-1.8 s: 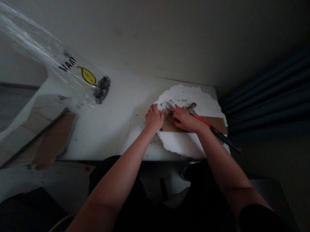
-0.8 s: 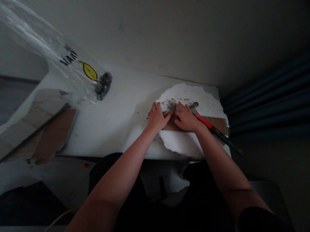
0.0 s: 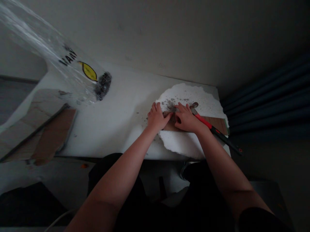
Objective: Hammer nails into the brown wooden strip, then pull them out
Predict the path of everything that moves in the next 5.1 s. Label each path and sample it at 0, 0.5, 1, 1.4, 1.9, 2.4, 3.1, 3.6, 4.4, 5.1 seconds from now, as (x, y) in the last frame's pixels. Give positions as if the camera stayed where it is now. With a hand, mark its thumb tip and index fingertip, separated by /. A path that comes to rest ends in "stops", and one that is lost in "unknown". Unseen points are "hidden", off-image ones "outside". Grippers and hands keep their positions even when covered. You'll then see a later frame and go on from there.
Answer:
right hand: (177, 123)/(177, 123) (177, 124)/(177, 123) (177, 124)/(177, 123) (177, 123)/(177, 123) (176, 123)/(178, 123) (175, 122)/(177, 123) (175, 123)/(177, 123) (176, 123)/(177, 123) (177, 120)/(173, 110) (184, 107)/(185, 99)

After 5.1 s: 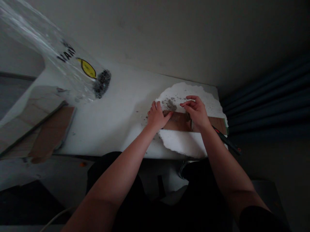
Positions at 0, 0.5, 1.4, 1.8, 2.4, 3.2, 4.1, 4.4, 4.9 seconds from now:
small metal nail: (183, 106) hidden hidden hidden hidden (180, 112) hidden hidden hidden
left hand: (171, 113)/(160, 102) (171, 113)/(160, 102) (170, 112)/(160, 102) (171, 113)/(160, 102) (171, 112)/(160, 102) (177, 113)/(176, 109) (145, 137)/(145, 138) (147, 134)/(147, 133) (171, 123)/(171, 107)
right hand: (184, 106)/(185, 98) (178, 122)/(175, 123) (177, 120)/(173, 119) (177, 120)/(175, 121) (178, 117)/(175, 118) (183, 113)/(181, 114) (181, 118)/(179, 119) (177, 121)/(176, 121) (175, 122)/(176, 121)

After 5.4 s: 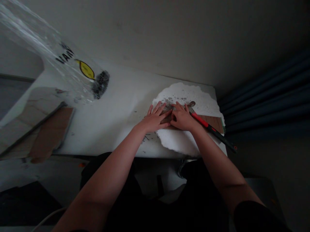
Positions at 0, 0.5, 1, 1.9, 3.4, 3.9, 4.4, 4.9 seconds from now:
right hand: (172, 122)/(173, 122) (172, 122)/(173, 121) (171, 121)/(172, 121) (176, 117)/(172, 118) (172, 119)/(170, 119) (171, 120)/(170, 120) stops

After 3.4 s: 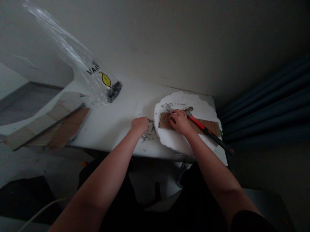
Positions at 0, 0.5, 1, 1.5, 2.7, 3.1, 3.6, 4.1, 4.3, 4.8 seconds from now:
left hand: (146, 124)/(146, 123) (159, 111)/(161, 108) (163, 118)/(165, 116) (163, 118)/(165, 116) (163, 118)/(165, 116) (164, 116)/(168, 114) (144, 126)/(145, 127) (149, 132)/(149, 129) stops
right hand: (171, 120)/(169, 119) (170, 121)/(169, 121) (167, 122)/(167, 121) (169, 121)/(168, 120) (169, 120)/(165, 117) (170, 113)/(170, 113) (171, 121)/(171, 121) stops

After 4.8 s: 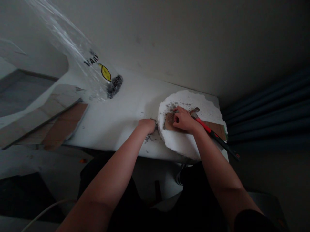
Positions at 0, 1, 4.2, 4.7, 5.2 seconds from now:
left hand: (152, 131)/(152, 128) (152, 114)/(152, 112) unknown
right hand: (175, 124)/(177, 124) (182, 116)/(182, 117) (174, 122)/(169, 116) stops

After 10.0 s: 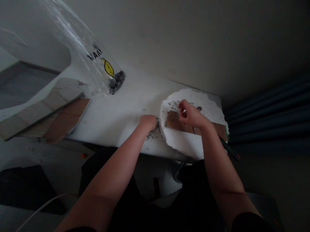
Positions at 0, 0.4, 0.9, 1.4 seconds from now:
left hand: (154, 124)/(154, 122) (176, 117)/(173, 115) (178, 125)/(177, 125) (146, 130)/(144, 130)
right hand: (182, 119)/(179, 110) (186, 114)/(185, 111) (192, 110)/(191, 109) (176, 119)/(173, 119)

